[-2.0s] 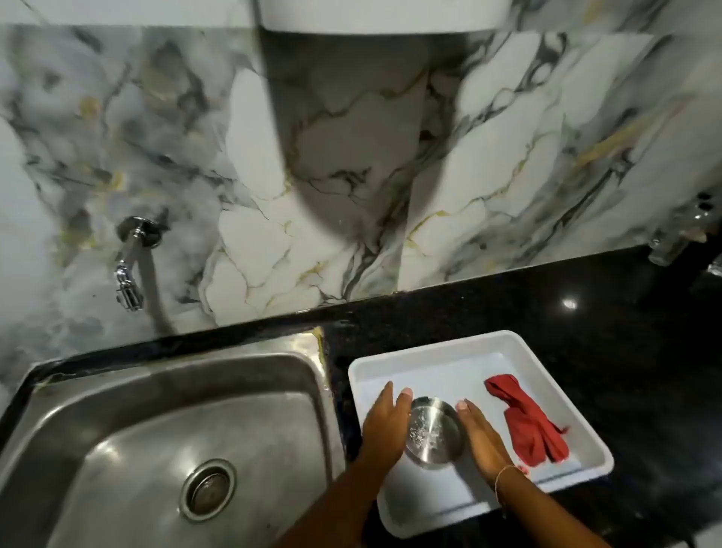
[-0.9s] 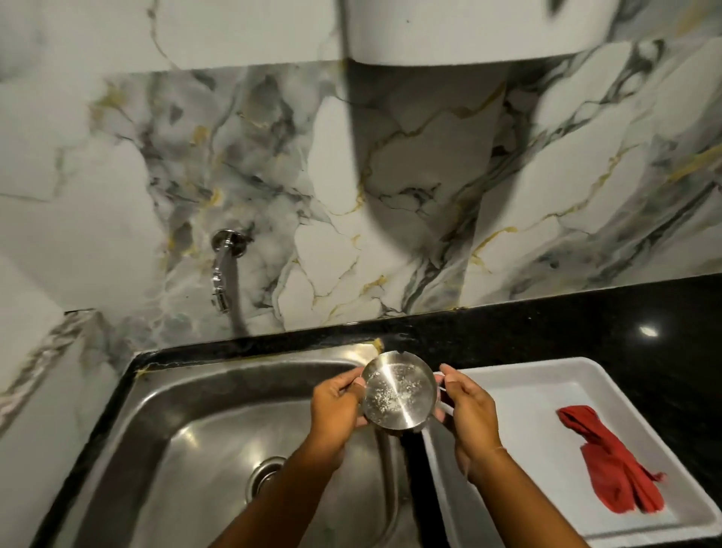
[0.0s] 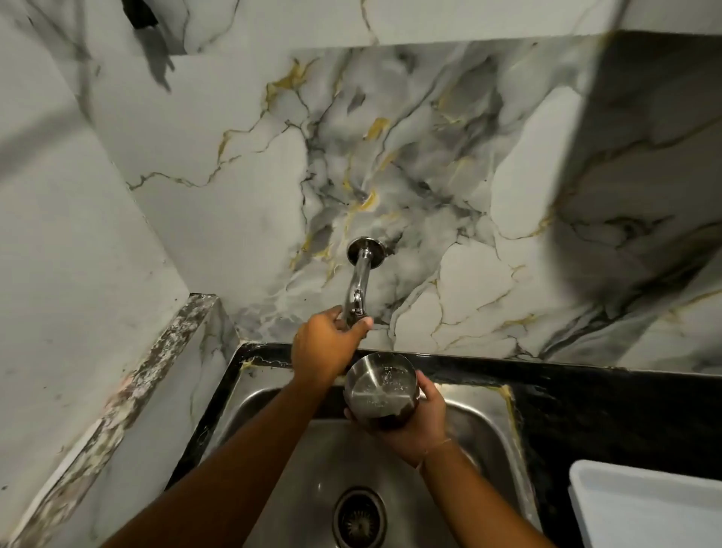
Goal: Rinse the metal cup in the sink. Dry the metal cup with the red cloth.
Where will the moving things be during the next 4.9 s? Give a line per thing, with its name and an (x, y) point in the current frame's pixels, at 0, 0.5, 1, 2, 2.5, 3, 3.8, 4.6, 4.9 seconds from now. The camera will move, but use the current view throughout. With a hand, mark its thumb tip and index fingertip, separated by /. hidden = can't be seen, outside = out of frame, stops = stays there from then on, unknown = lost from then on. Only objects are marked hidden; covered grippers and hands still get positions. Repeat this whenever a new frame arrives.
round metal cup: (381, 390) (369, 379) (365, 388) (360, 371) (362, 421) (381, 460) outside outside outside
left hand: (373, 316)/(357, 315) (371, 317)/(363, 325) (373, 317)/(364, 322) (375, 320)/(360, 326) (383, 316)/(349, 314) (382, 317)/(354, 265) (467, 480)/(477, 465) outside outside
right hand: (406, 368)/(366, 371) (392, 353)/(358, 355) (383, 359)/(352, 365) (374, 339)/(345, 349) (348, 443)/(346, 389) (364, 492)/(362, 441) (584, 515)/(534, 509) outside outside

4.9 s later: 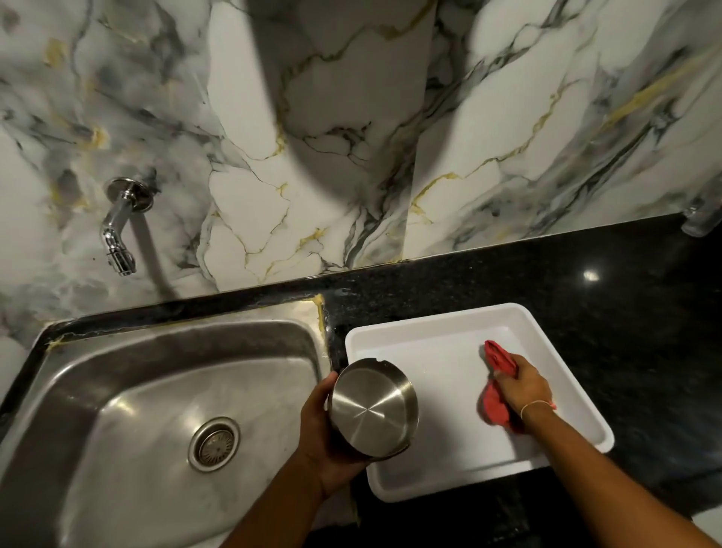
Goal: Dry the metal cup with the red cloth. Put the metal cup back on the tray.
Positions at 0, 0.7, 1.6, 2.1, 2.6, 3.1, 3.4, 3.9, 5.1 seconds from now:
round metal cup: (373, 408) (371, 386) (369, 393) (359, 393) (346, 364) (339, 385) (341, 377) (365, 365) (433, 396)
red cloth: (499, 386) (383, 458) (403, 461) (363, 382) (382, 416) (397, 387) (382, 420) (391, 435) (531, 396)
left hand: (346, 377)/(385, 381) (352, 367)/(389, 377) (352, 371)/(382, 365) (351, 355)/(376, 371) (314, 347)/(346, 342) (336, 344)/(364, 362) (325, 346)/(354, 355) (341, 351)/(368, 355) (401, 375)/(406, 384)
right hand: (496, 374)/(502, 360) (359, 433)/(343, 403) (379, 438)/(367, 432) (382, 423)/(360, 379) (398, 459)/(379, 412) (391, 350)/(381, 315) (389, 394)/(387, 362) (395, 428)/(399, 386) (469, 374)/(452, 376)

